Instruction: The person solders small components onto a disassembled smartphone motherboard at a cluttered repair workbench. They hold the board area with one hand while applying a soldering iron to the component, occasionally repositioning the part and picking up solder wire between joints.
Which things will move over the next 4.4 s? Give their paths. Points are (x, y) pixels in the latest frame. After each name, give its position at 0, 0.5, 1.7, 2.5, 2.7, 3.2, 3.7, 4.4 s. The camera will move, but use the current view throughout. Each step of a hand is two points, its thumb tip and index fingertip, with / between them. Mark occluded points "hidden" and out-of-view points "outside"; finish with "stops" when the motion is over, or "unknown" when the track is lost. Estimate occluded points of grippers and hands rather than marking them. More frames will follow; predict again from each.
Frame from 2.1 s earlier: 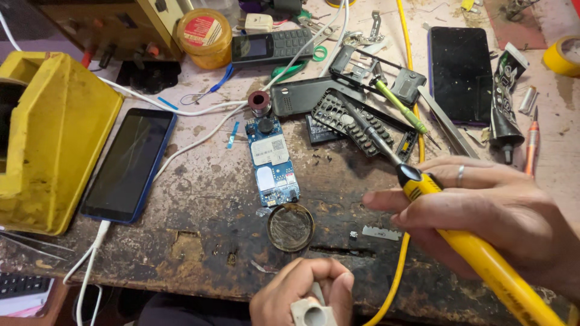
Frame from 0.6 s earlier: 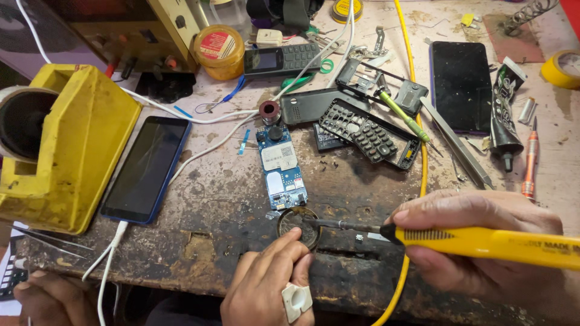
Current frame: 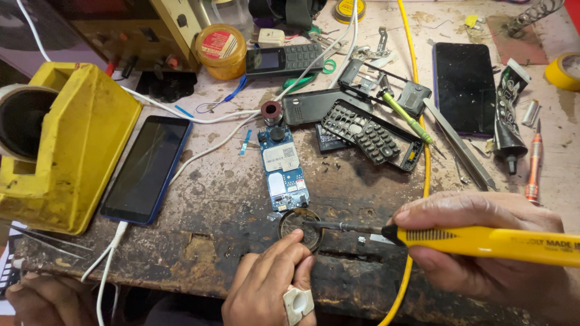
yellow soldering iron: (428, 238) (505, 166) (518, 225) (524, 245) (522, 258) (526, 267) (518, 253) (507, 208)
left hand: (307, 262)/(302, 256) (302, 237)/(297, 231) (337, 249)/(333, 238) (358, 262)/(353, 254) (358, 262)/(352, 256) (356, 278)/(352, 269) (352, 279)/(349, 262) (353, 273)/(347, 267)
right hand: (413, 246)/(411, 210) (499, 195)/(503, 155) (502, 223)/(532, 196) (523, 264)/(560, 224) (522, 259)/(555, 238) (516, 254)/(541, 256) (522, 253)/(556, 234) (510, 245)/(506, 224)

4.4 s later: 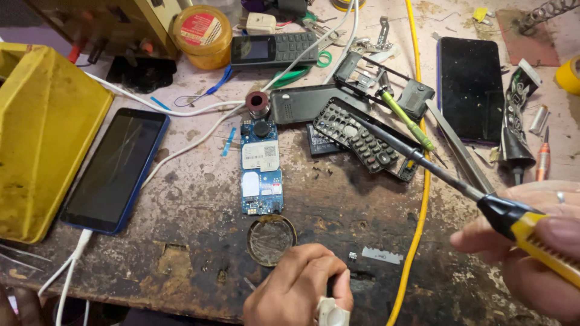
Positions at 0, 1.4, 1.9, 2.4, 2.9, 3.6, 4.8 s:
yellow soldering iron: (503, 216) (433, 223) (429, 230) (490, 204) (507, 242) (528, 276) (470, 232)
left hand: (341, 277)/(336, 271) (364, 272)/(352, 263) (372, 283)/(358, 270) (343, 287)/(337, 271) (356, 284)/(349, 292) (351, 279)/(346, 280) (363, 282)/(354, 282)
right hand: (504, 254)/(502, 233) (432, 254)/(384, 231) (404, 295)/(418, 263) (428, 273)/(458, 247) (500, 238)/(543, 226) (539, 255)/(555, 261) (466, 273)/(427, 249)

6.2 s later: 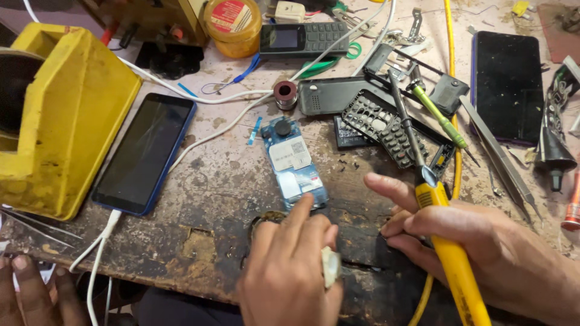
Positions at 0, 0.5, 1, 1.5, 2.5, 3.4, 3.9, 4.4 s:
yellow soldering iron: (433, 199) (439, 198) (462, 183) (441, 204) (530, 231) (439, 208) (449, 208) (450, 208)
blue phone circuit board: (293, 165) (300, 182) stops
left hand: (333, 240)/(324, 224) (388, 282)/(372, 284) (368, 280)/(356, 266) (364, 272)/(353, 259) (380, 278)/(371, 280) (380, 278)/(371, 284) (381, 272)/(370, 279) (380, 274)/(371, 277)
right hand: (413, 247)/(414, 236) (411, 255)/(402, 239) (425, 229)/(445, 200) (410, 263)/(423, 221) (557, 207)/(547, 220) (431, 234)/(405, 223) (427, 237)/(414, 188) (435, 255)/(422, 216)

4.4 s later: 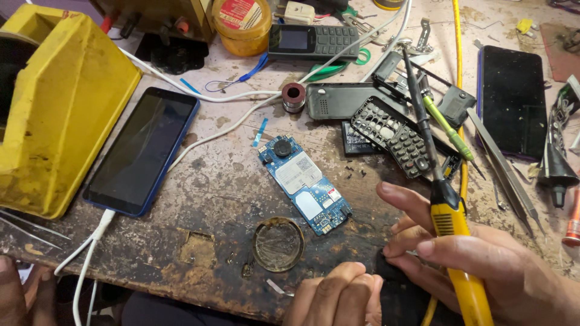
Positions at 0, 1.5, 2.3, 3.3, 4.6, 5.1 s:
yellow soldering iron: (448, 217) (445, 205) (449, 214) (531, 277) (509, 325) (529, 281)
left hand: (376, 281)/(366, 284) (371, 282)/(364, 285) (369, 287)/(362, 285) (382, 298)/(371, 301) (381, 290)/(372, 289) (382, 287)/(375, 288)
right hand: (431, 264)/(419, 225) (429, 232)/(399, 211) (439, 254)/(416, 243) (553, 263)/(550, 274) (527, 324)/(561, 322) (531, 290)/(537, 281)

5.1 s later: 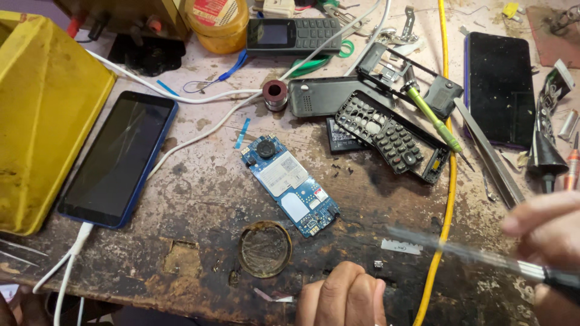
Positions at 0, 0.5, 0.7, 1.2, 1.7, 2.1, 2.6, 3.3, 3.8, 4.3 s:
yellow soldering iron: (521, 268) (409, 282) (406, 279) (517, 292) (518, 303) (519, 302) (517, 307) stops
right hand: (524, 277)/(529, 267) (439, 322)/(417, 279) (444, 320)/(417, 276) (547, 256)/(542, 258) (551, 263)/(549, 265) (550, 267)/(550, 271) (547, 270)/(553, 274) (541, 275)/(553, 281) (538, 279)/(555, 286) (535, 283)/(554, 290)

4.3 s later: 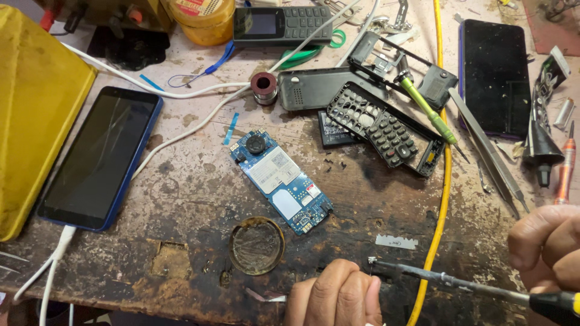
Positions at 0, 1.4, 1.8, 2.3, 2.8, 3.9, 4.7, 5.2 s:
left hand: (373, 279)/(365, 281) (372, 280)/(365, 281) (373, 279)/(365, 280) (371, 279)/(363, 281) (371, 279)/(363, 281) (373, 278)/(362, 277) (366, 287)/(356, 280) (365, 290)/(358, 279)
right hand: (529, 272)/(548, 278) (522, 278)/(553, 287) (521, 279)/(553, 288) (519, 278)/(550, 289) (515, 277)/(546, 288) (516, 284)/(546, 288) (514, 279)/(547, 286) (510, 293)/(540, 292)

